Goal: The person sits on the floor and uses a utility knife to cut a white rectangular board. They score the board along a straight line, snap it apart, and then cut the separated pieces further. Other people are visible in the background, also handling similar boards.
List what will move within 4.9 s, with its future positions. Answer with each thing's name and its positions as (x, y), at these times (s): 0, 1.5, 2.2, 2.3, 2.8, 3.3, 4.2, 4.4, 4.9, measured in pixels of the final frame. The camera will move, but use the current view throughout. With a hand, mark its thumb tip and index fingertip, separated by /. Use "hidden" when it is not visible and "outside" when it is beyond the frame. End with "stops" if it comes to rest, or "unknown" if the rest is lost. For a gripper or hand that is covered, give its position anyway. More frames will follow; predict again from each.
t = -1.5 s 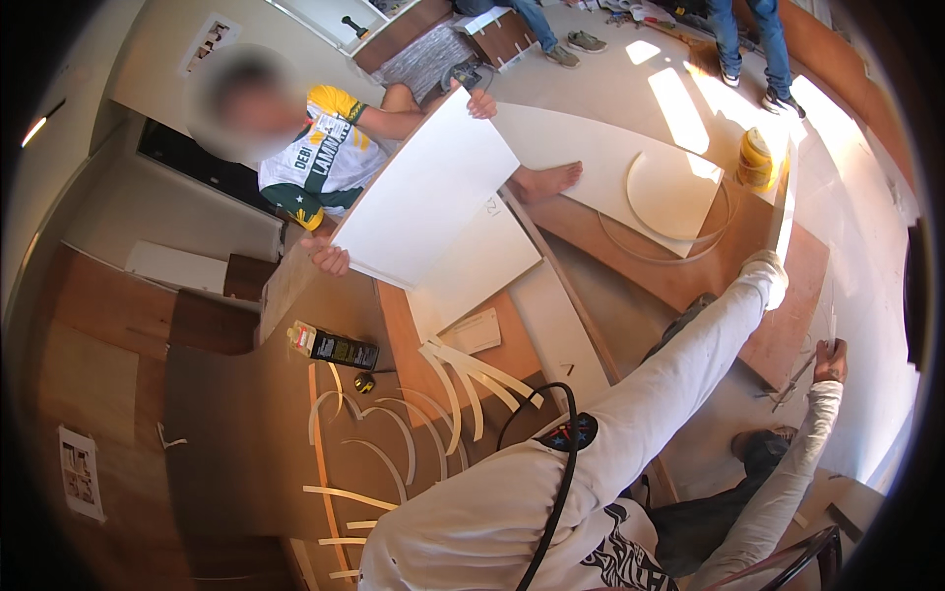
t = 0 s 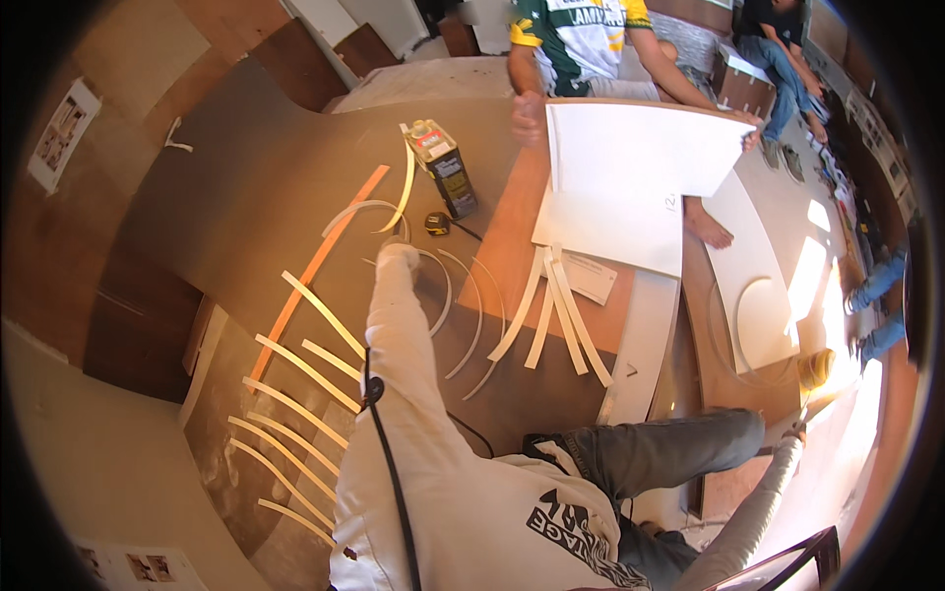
white rectangular board: (803, 402) (805, 409) (809, 409) (810, 411) (817, 408) (817, 412) (789, 426) stops
utility knife: hidden hidden (790, 416) (789, 414) (791, 410) (783, 420) (770, 539) (753, 507) (708, 478)
left hand: (406, 261)/(407, 257) (488, 244)/(487, 230) (538, 264)/(541, 243) (537, 262)/(541, 246) (662, 239)/(662, 199) (762, 460)/(761, 451) (774, 431)/(771, 418) (770, 421)/(767, 410) (786, 421)/(782, 413)
right hand: (788, 413)/(787, 417) (788, 436)/(791, 429) (787, 418)/(785, 424) (787, 418)/(781, 428) (782, 418)/(781, 424) (767, 432)/(765, 435) (765, 537)/(753, 536) (752, 506)/(741, 506) (710, 478)/(707, 478)

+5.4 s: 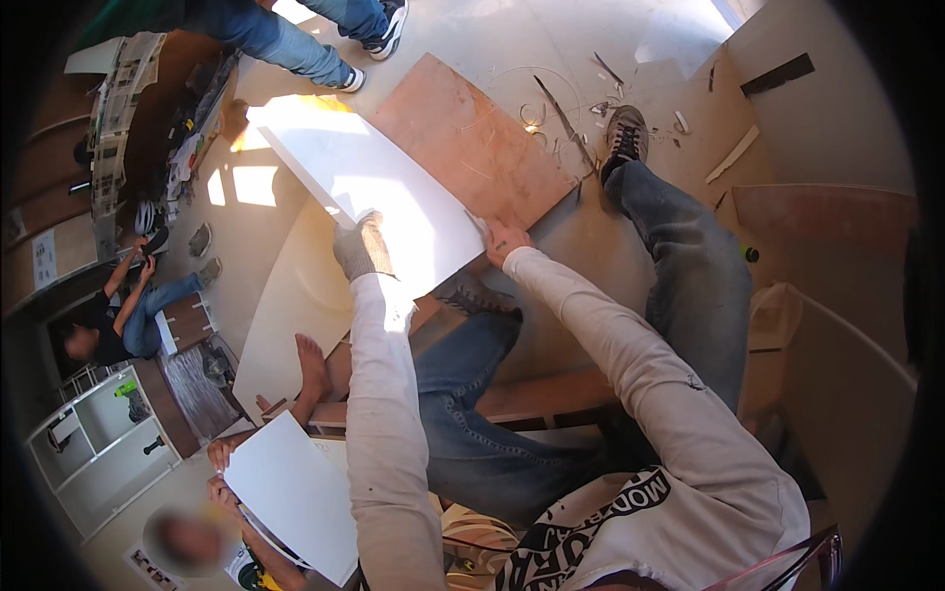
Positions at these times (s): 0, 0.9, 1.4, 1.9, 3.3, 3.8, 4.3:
white rectangular board: (372, 195) (377, 190) (376, 192) (380, 195) (389, 182) stops
utility knife: (480, 225) (481, 227) (488, 234) (497, 242) (491, 235) (535, 223) (476, 220)
left hand: (376, 213)/(351, 210) (369, 219)/(354, 213) (367, 223)/(355, 216) (368, 216)/(357, 208) (385, 197)/(371, 190) stops
right hand: (488, 233)/(491, 227) (485, 240)/(488, 236) (495, 248)/(496, 242) (506, 257)/(504, 245) (510, 269)/(493, 235) (534, 243)/(529, 209) (488, 240)/(478, 217)

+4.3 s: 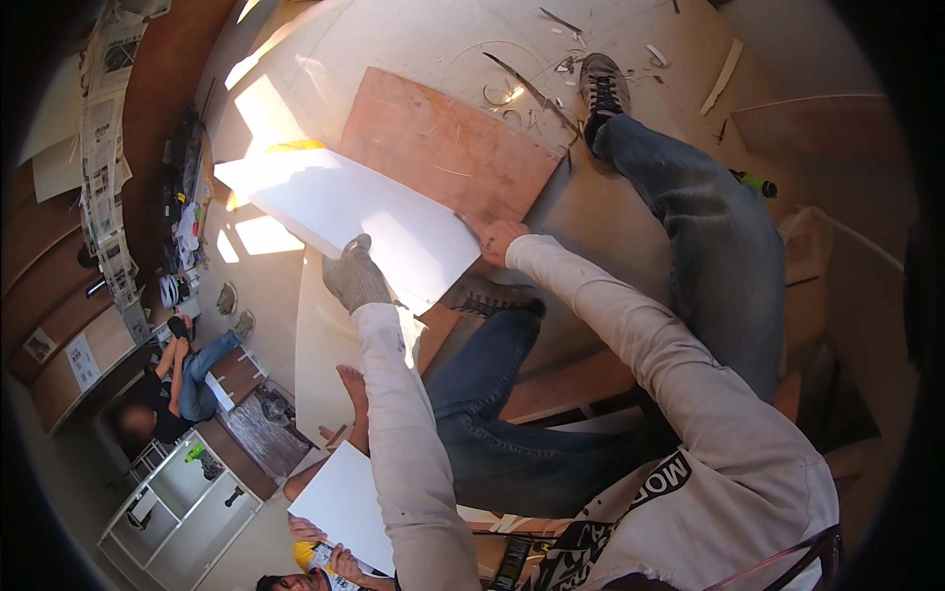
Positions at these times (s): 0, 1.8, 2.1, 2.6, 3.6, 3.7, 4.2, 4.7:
utility knife: (468, 223) (485, 229) (472, 227) (467, 223) (493, 236) (495, 236) (476, 234) (467, 221)
right hand: (485, 241)/(469, 219) (518, 257)/(489, 231) (496, 244)/(479, 221) (478, 237)/(466, 224) (515, 257)/(498, 236) (520, 257)/(502, 236) (488, 240)/(473, 219) (484, 234)/(469, 219)

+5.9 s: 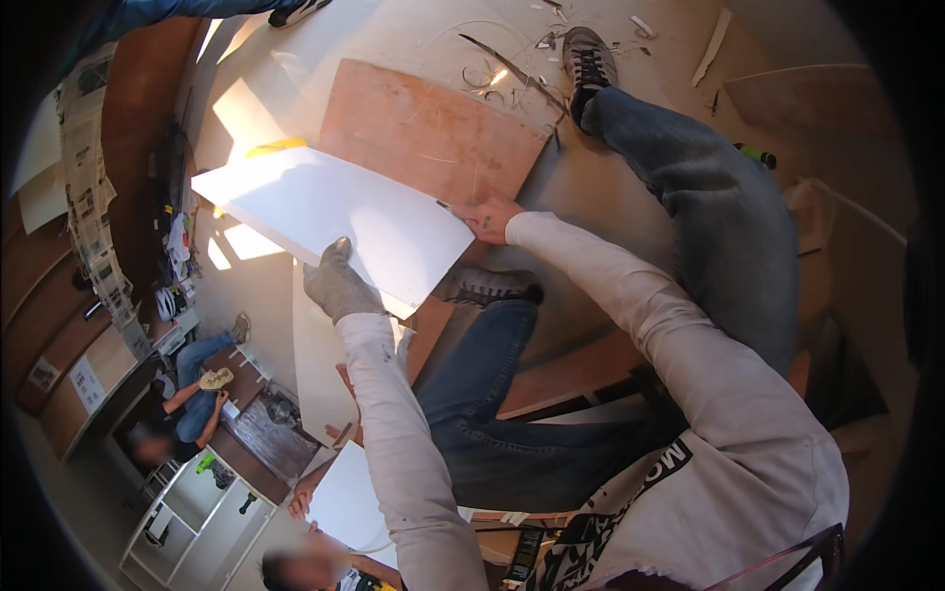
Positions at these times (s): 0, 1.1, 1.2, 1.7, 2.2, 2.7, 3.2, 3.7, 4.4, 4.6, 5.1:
white rectangular board: (343, 220) (341, 219) (340, 220) (348, 252) (346, 257) (345, 258) (346, 254) (338, 313) (417, 397) (400, 415) (407, 396)
utility knife: (455, 213) (459, 213) (459, 212) (501, 212) (453, 187) (437, 177) (467, 175) (475, 218) (604, 384) (597, 386) (659, 375)
left hand: (344, 242)/(332, 234) (343, 237)/(339, 232) (342, 236)/(338, 231) (328, 305)/(333, 298) (310, 322)/(320, 310) (317, 326)/(327, 315) (319, 316)/(323, 305) (274, 375)/(281, 351) (284, 385)/(298, 370) (238, 434)/(263, 388) (320, 433)/(272, 424)
right hand: (473, 222)/(455, 213) (475, 224)/(460, 212) (476, 224)/(460, 211) (512, 224)/(503, 203) (487, 188)/(462, 171) (472, 171)/(442, 162) (470, 201)/(468, 185) (482, 278)/(485, 266) (585, 430)/(588, 419) (576, 429)/(577, 416) (661, 393)/(657, 367)

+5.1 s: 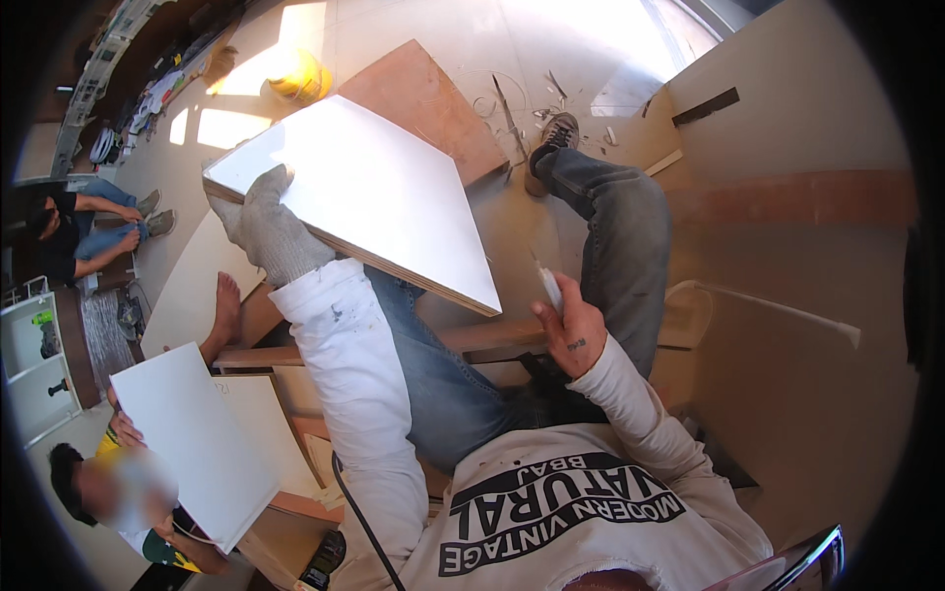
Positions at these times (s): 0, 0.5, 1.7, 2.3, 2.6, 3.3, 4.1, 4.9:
white rectangular board: (366, 195) (366, 197) (363, 180) (368, 175) (367, 163) (400, 153) (443, 137) (489, 106)
utility knife: (549, 285) (499, 298) (485, 272) (509, 222) (490, 189) (434, 37) (521, 1) outside
left hand: (286, 172)/(237, 158) (295, 179)/(226, 160) (283, 147)/(221, 129) (287, 146)/(224, 117) (273, 107)/(253, 96) (357, 119)/(338, 91) (408, 214)/(384, 167) (476, 209)/(448, 186)
right hand: (548, 303)/(549, 280) (520, 322)/(519, 303) (492, 290)/(495, 281) (495, 244)/(489, 243) (473, 201)/(469, 198) (418, 68)/(416, 23) (489, 7)/outside outside

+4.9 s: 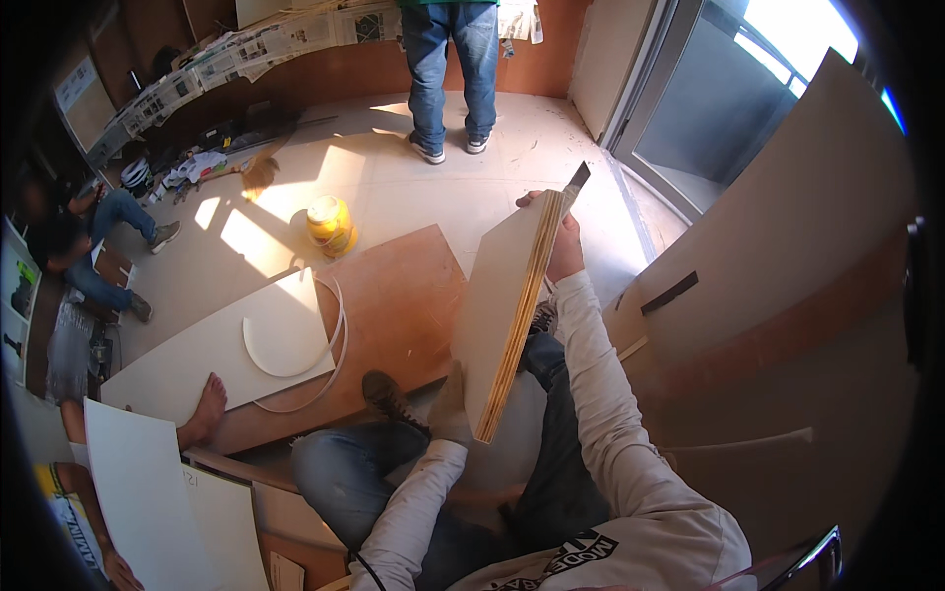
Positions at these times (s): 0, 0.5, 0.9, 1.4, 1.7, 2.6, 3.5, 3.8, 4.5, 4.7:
white rectangular board: (505, 307) (458, 295) (366, 292) (359, 348) (366, 342) (384, 330) (389, 337) (390, 330) (410, 342) (411, 347)
utility knife: (570, 195) (499, 183) (433, 129) (451, 353) (397, 351) (469, 295) (453, 296) (435, 292) (458, 315) (457, 337)
left hand: (478, 388)/(458, 366) (460, 379)/(439, 366) (355, 368)/(334, 342) (308, 348)/(298, 342) (327, 337)/(304, 336) (349, 335)/(332, 328) (363, 340)/(348, 329) (368, 337)/(347, 330) (388, 303)/(371, 287) (391, 298)/(372, 281)
right hand: (549, 201)/(526, 197) (488, 181)/(476, 193) (422, 150)/(425, 150) (445, 371)/(446, 368) (400, 366)/(396, 360) (473, 307)/(476, 292) (454, 301)/(455, 298) (448, 297)/(447, 284) (471, 326)/(471, 308) (470, 344)/(467, 325)

